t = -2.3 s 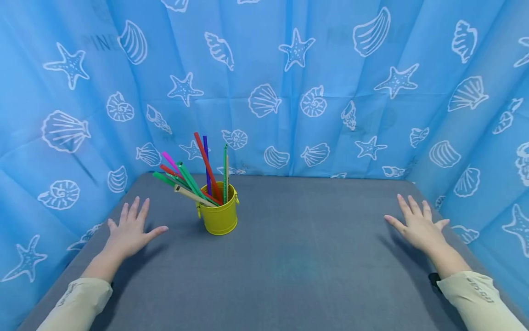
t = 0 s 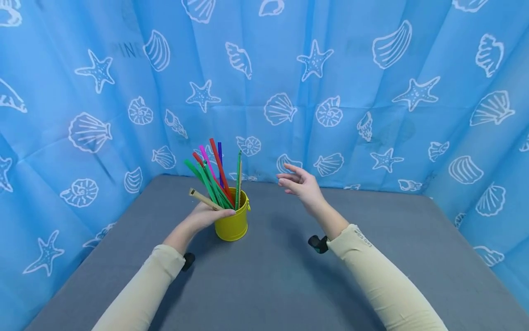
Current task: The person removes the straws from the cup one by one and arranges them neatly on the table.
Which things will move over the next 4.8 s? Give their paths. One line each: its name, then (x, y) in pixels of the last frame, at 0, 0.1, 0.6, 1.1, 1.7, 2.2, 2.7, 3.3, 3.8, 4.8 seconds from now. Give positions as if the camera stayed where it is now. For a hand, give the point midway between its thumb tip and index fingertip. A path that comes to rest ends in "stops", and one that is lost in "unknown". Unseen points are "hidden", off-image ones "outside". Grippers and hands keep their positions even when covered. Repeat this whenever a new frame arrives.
red straw: (222, 176) (222, 176) (222, 176) (222, 176) (221, 176) (225, 169) (242, 144) (273, 139) (276, 181) (265, 213)
right hand: (287, 171) (279, 169) (250, 164) (232, 165) (226, 171) (229, 165) (247, 136) (281, 124) (285, 162) (274, 195)

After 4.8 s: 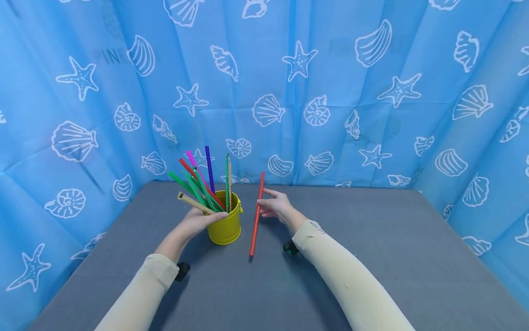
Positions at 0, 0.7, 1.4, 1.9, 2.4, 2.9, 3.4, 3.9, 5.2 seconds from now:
red straw: (257, 214) (257, 220) (253, 225) stops
right hand: (266, 196) (264, 201) (263, 207) (260, 210) (256, 212) (255, 212) (257, 212) (259, 183) (208, 193)

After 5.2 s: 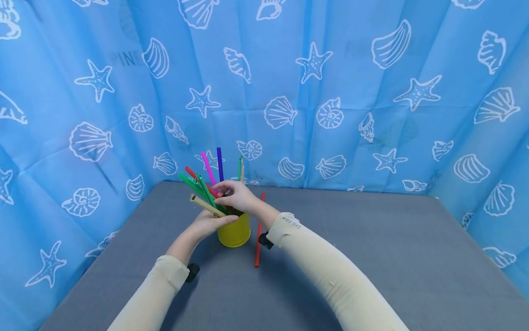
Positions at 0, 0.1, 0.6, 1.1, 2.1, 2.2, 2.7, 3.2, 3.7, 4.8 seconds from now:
red straw: (213, 191) (214, 192) (223, 187) (238, 169) (285, 170) (285, 177) (288, 199) (283, 215) (282, 224) (280, 231)
right hand: (218, 195) (218, 197) (225, 184) (244, 160) (290, 154) (291, 159) (293, 182) (288, 198) (285, 205) (282, 214)

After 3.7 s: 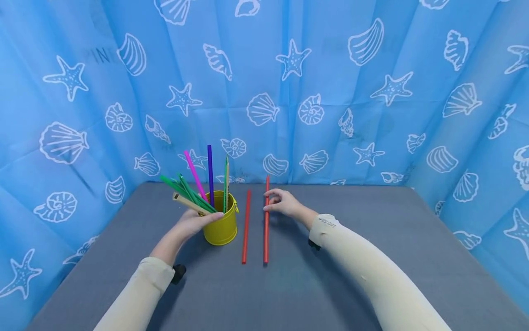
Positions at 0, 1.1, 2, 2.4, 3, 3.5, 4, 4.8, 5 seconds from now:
red straw: (266, 220) (264, 225) (265, 227) (263, 226) (259, 229) stops
right hand: (270, 201) (267, 210) (269, 218) (268, 216) (269, 216) (262, 195) (232, 179) (216, 173) (214, 171)

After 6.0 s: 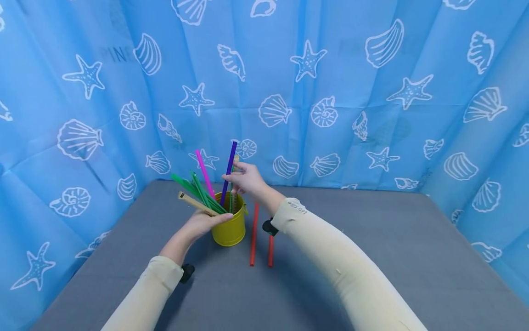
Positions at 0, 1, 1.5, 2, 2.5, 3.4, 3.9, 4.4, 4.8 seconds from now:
dark blue straw: (227, 177) (244, 163) (264, 156) (282, 178) (283, 193) (287, 209) (286, 222) (283, 226) (281, 229)
right hand: (231, 168) (251, 144) (273, 135) (286, 146) (287, 165) (292, 183) (289, 197) (286, 203) (286, 212)

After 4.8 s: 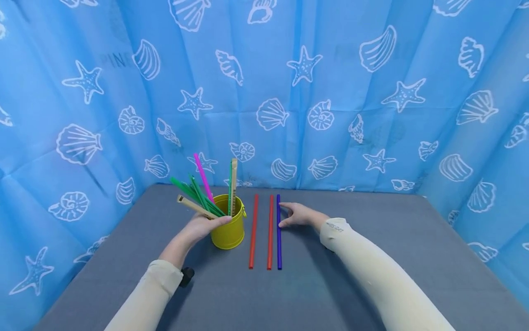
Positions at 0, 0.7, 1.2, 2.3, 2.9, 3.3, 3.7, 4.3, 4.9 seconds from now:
right hand: (284, 214) (283, 220) (282, 220) (278, 219) (269, 221) (275, 218) stops

